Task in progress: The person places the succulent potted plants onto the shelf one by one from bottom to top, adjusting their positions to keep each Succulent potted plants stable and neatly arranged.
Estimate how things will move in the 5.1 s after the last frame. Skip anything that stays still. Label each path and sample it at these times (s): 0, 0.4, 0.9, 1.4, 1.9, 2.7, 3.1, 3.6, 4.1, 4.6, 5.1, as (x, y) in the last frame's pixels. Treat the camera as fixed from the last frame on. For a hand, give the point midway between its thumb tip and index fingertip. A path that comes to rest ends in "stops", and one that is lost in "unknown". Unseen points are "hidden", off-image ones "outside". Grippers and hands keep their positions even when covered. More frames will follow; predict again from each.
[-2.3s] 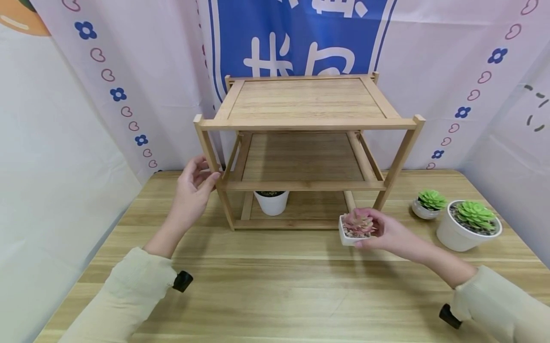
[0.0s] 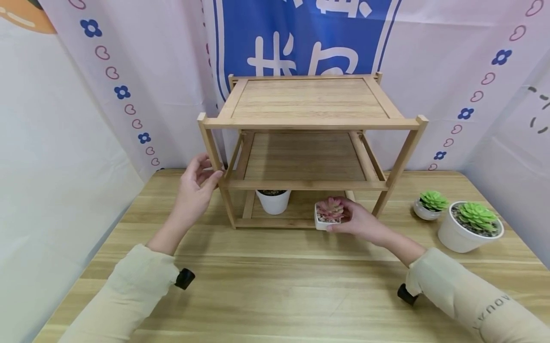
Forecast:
pink succulent in square white pot: (329, 214) (329, 209) (325, 207) (320, 206) (317, 205) stops
right hand: (319, 213) (319, 209) (316, 206) (311, 205) (309, 204) (309, 202) (309, 203) (310, 202) (309, 204) (316, 204) (322, 205)

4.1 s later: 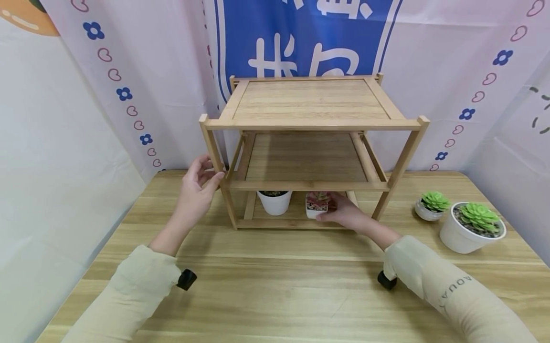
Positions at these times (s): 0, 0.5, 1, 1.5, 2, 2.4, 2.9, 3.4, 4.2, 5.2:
right hand: (311, 205) (317, 205) (323, 206) (329, 207) (332, 209) (336, 213) (342, 219) (351, 227) (374, 229) (402, 223)

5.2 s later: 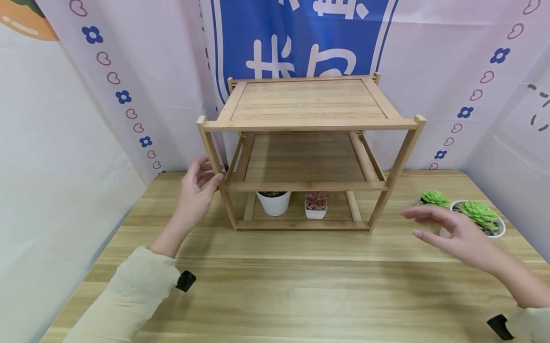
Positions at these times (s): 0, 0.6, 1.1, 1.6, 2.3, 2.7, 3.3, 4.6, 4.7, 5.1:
green succulent in large round white pot: (478, 220) (478, 220) (478, 220) (478, 220) (478, 220) (478, 220) (478, 220) (469, 226) stops
right hand: (400, 222) (419, 211) (439, 205) (460, 200) (478, 206) (483, 213) (487, 214) (471, 220) (470, 219) (468, 216)

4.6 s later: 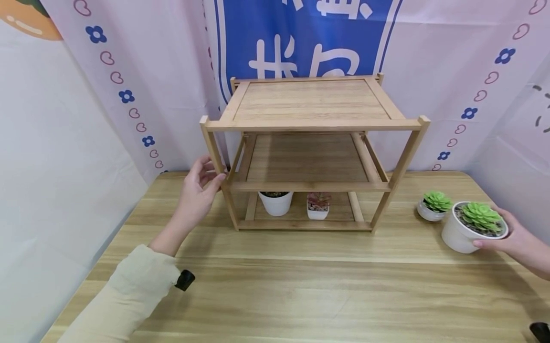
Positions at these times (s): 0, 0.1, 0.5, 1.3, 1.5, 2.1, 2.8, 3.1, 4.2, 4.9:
green succulent in large round white pot: (473, 228) (473, 227) (472, 226) (474, 223) (473, 222) (469, 223) (456, 222) (449, 222) (410, 226) (394, 226)
right hand: (475, 222) (473, 221) (471, 218) (473, 219) (472, 218) (469, 218) (460, 218) (451, 220) (408, 221) (390, 218)

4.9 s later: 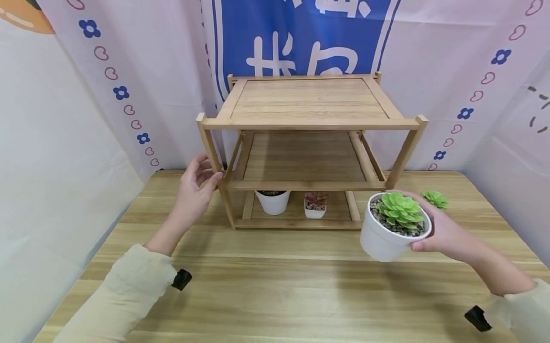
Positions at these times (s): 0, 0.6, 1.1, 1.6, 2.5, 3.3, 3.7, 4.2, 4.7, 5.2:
green succulent in large round white pot: (394, 226) (374, 218) (363, 207) (354, 197) (334, 172) (319, 162) (307, 157) (291, 154) (282, 152) (277, 149)
right hand: (388, 217) (367, 208) (356, 197) (346, 187) (332, 161) (315, 147) (306, 140) (287, 138) (277, 136) (270, 132)

